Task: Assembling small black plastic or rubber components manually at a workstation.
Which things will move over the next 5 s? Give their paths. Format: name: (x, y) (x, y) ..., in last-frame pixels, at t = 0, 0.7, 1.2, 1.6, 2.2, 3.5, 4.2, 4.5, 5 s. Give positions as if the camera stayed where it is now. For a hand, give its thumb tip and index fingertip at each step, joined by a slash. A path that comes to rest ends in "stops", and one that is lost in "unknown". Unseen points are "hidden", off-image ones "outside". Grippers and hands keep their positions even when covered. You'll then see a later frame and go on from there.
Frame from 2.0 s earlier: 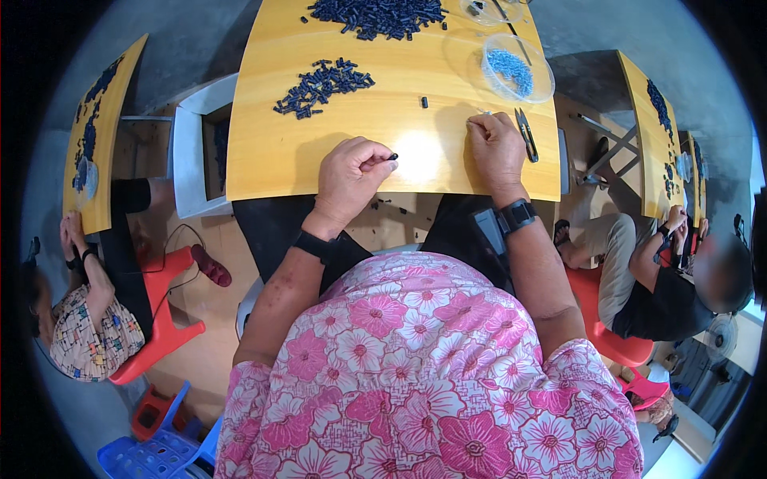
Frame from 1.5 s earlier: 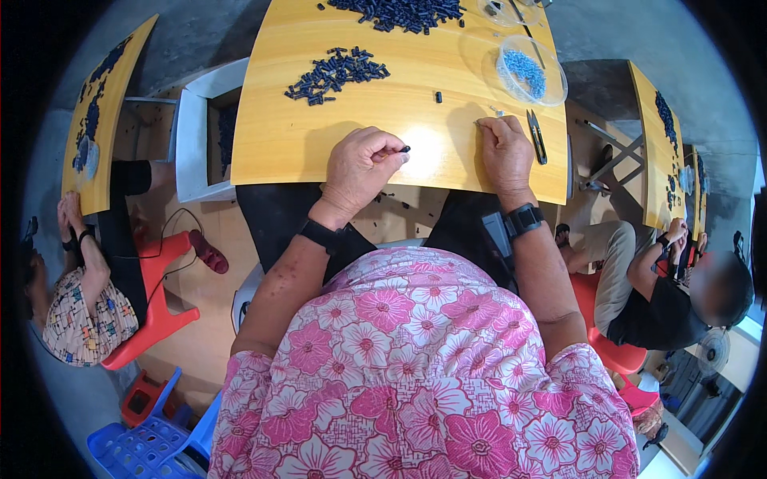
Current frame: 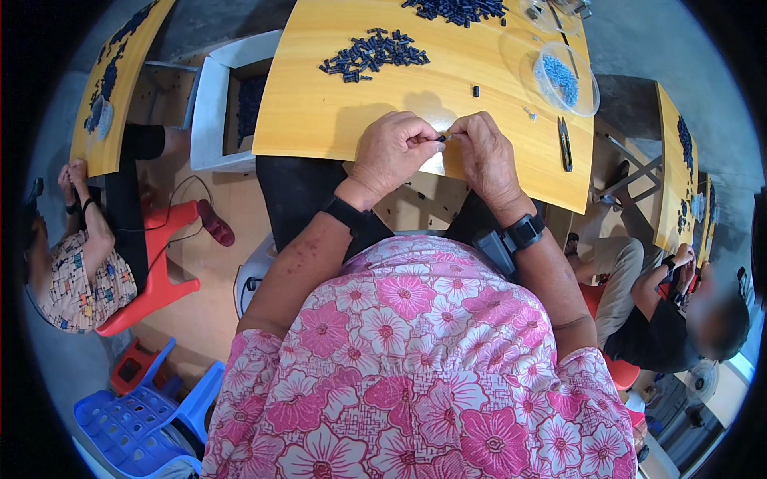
black cylindrical cap: (440, 139) (442, 135) (438, 134) (441, 140) (443, 141) (422, 127) (428, 132) (432, 130) (434, 129)
small black plug: hidden hidden hidden hidden hidden (394, 87) (421, 99) (435, 105) (456, 117)
tiny light blue insert: (446, 138) hidden hidden hidden hidden (426, 128) (432, 133) (434, 131) (437, 128)
left hand: (433, 146)/(427, 141) (434, 141)/(429, 138) (433, 141)/(430, 135) (437, 146)/(431, 139) (440, 149)/(434, 141) (422, 134)/(420, 126) (427, 139)/(423, 134) (430, 137)/(426, 132) (431, 136)/(427, 129)
right hand: (452, 139)/(455, 131) (442, 145)/(449, 133) (449, 147)/(446, 138) (451, 107)/(447, 100) (438, 63)/(438, 63) (438, 125)/(423, 102) (419, 78)/(414, 74) (432, 98)/(426, 89) (461, 113)/(453, 109)

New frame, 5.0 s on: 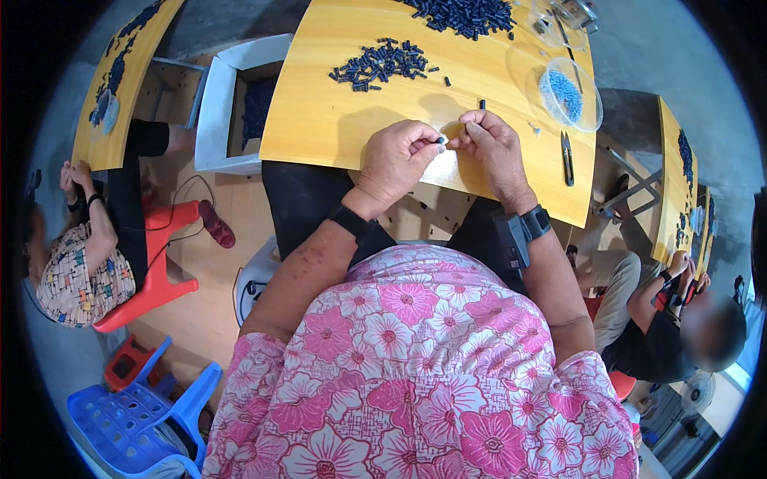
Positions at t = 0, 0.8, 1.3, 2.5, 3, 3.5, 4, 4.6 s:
small black plug: (463, 129) (454, 135) (449, 138) (444, 143) (445, 140) (445, 137) (448, 146) hidden
right hand: (467, 126)/(459, 121) (461, 134)/(457, 125) (456, 136)/(454, 127) (450, 147)/(447, 138) (445, 146)/(441, 136) (451, 145)/(445, 132) (452, 143)/(447, 139) (446, 148)/(447, 145)

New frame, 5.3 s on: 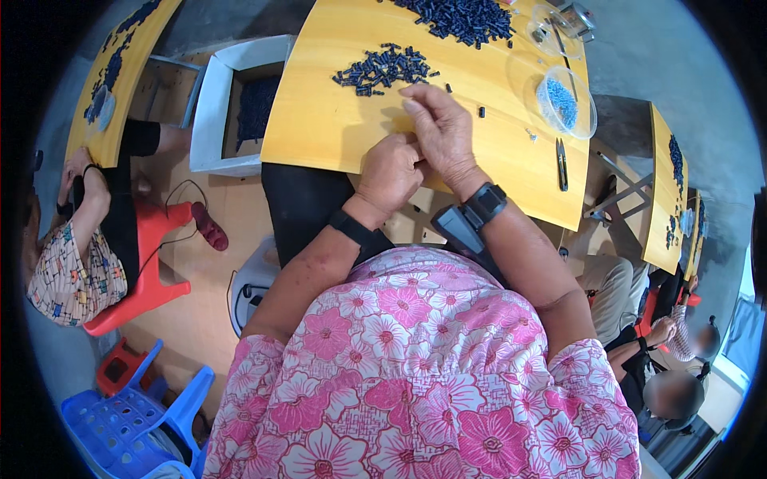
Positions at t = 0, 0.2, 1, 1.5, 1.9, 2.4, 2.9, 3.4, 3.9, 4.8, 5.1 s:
black cylindrical cap: hidden hidden hidden hidden hidden (434, 150) (468, 184) hidden hidden hidden hidden
small black plug: hidden hidden hidden hidden hidden (438, 147) (473, 180) hidden hidden hidden hidden
small black plug: (448, 87) (448, 87) (448, 87) (448, 87) (448, 87) (448, 87) (448, 87) (448, 87) (448, 87) (429, 84) (438, 99)
left hand: (427, 162)/(428, 157) (421, 165)/(423, 158) (427, 163)/(425, 150) (428, 162)/(427, 143) (427, 164)/(425, 151) (427, 156)/(427, 150) (456, 194)/(457, 181) (449, 219)/(454, 206) (442, 214)/(448, 205) (440, 217)/(444, 210) (440, 219)/(445, 213)
right hand: (407, 104)/(405, 94) (401, 109)/(399, 104) (385, 118)/(393, 115) (386, 122)/(391, 119) (392, 120)/(393, 119) (450, 152)/(439, 140) (476, 188)/(469, 178) (582, 231)/(583, 225) (559, 203)/(560, 194) (437, 87)/(431, 83) (441, 89)/(439, 91)

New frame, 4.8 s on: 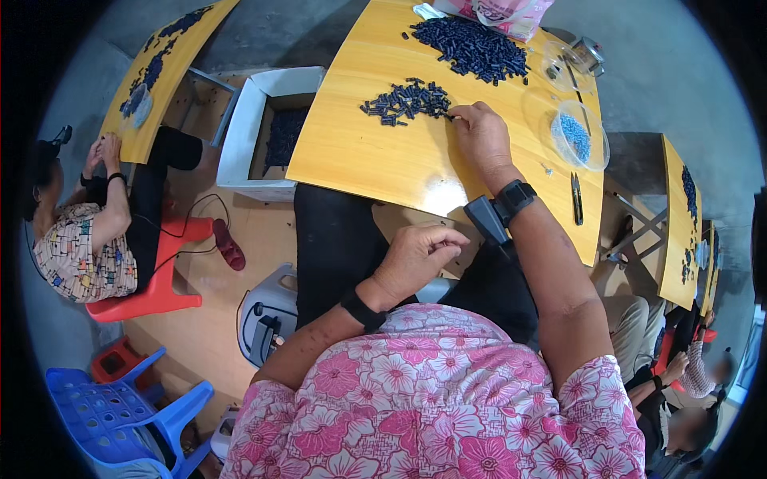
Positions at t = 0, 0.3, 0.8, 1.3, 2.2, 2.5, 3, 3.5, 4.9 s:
black cylindrical cap: hidden hidden hidden hidden (493, 229) (493, 244) (483, 247) (476, 243) (473, 270)
small black plug: (449, 117) (456, 132) (467, 159) stops
left hand: (456, 250)/(461, 243) (456, 252)/(462, 247) (453, 260)/(459, 253) (460, 260)/(466, 251) (470, 254)/(476, 244) (473, 254)/(475, 245) (473, 251)/(476, 243) (466, 248)/(471, 236) (464, 273)/(467, 266)
right hand: (457, 123)/(452, 119) (461, 125)/(459, 127) (472, 151)/(470, 143) (494, 149)/(490, 143) (491, 235)/(488, 219) (490, 248)/(491, 234) (488, 246)/(480, 234) (478, 245)/(464, 238) (474, 267)/(477, 263)

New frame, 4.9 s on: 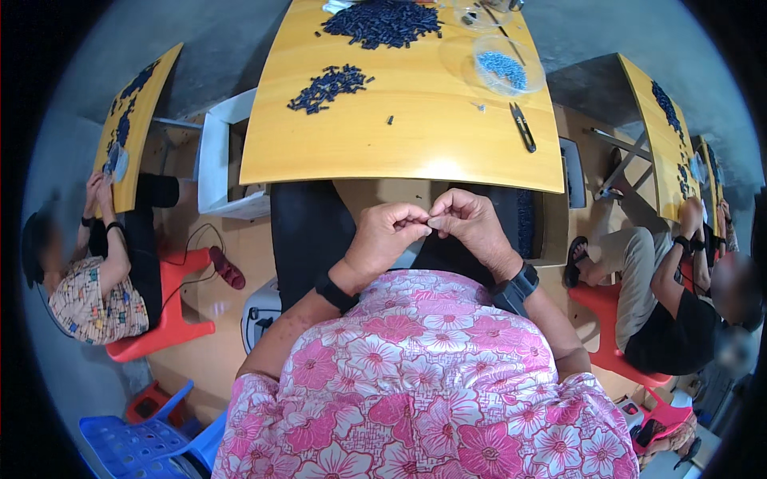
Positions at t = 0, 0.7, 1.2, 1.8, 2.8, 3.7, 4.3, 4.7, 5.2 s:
black cylindrical cap: (428, 223) (433, 218) (430, 211) (414, 183) (420, 207) (422, 195) (419, 192) (422, 193) (424, 195)
tiny light blue insert: hidden hidden hidden (441, 165) (425, 209) (428, 192) (428, 189) hidden hidden
left hand: (422, 229)/(425, 222) (428, 226)/(430, 216) (425, 219)/(428, 211) (407, 192)/(410, 184) (414, 196)/(419, 185) (417, 207)/(422, 193) (415, 204)/(418, 191) (418, 205)/(422, 191) (419, 206)/(422, 197)
right hand: (430, 221)/(432, 216) (487, 111)/(485, 107) (481, 110)/(483, 111) (442, 170)/(440, 166) (430, 197)/(420, 186) (434, 196)/(426, 188) (436, 196)/(430, 186) (431, 194)/(423, 184) (432, 196)/(424, 189)

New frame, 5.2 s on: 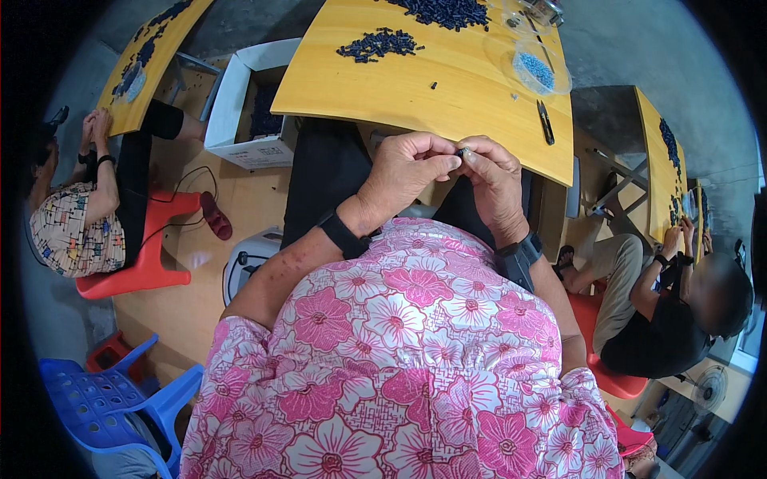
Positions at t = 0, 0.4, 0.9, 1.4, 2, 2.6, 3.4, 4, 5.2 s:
black cylindrical cap: (459, 153) (458, 154) (458, 153) (459, 151) (457, 151) (457, 152) (447, 152) (426, 142) (444, 145)
small black plug: (433, 85) (433, 85) (433, 85) (433, 85) (433, 85) (433, 85) (433, 85) (433, 85) (457, 132)
tiny light blue insert: hidden hidden (461, 153) hidden hidden (460, 151) (443, 145) (430, 141) (447, 145)
left hand: (453, 162)/(456, 156) (456, 163)/(458, 159) (451, 160)/(456, 157) (453, 161)/(456, 153) (453, 161)/(454, 154) (451, 162)/(454, 154) (443, 159)/(445, 154) (422, 149)/(425, 142) (439, 154)/(442, 148)
right hand: (466, 156)/(460, 148) (464, 160)/(461, 154) (462, 162)/(461, 153) (470, 151)/(459, 148) (468, 153)/(461, 152) (468, 154)/(464, 152) (464, 167)/(455, 151) (445, 102)/(439, 89) (461, 136)/(451, 126)

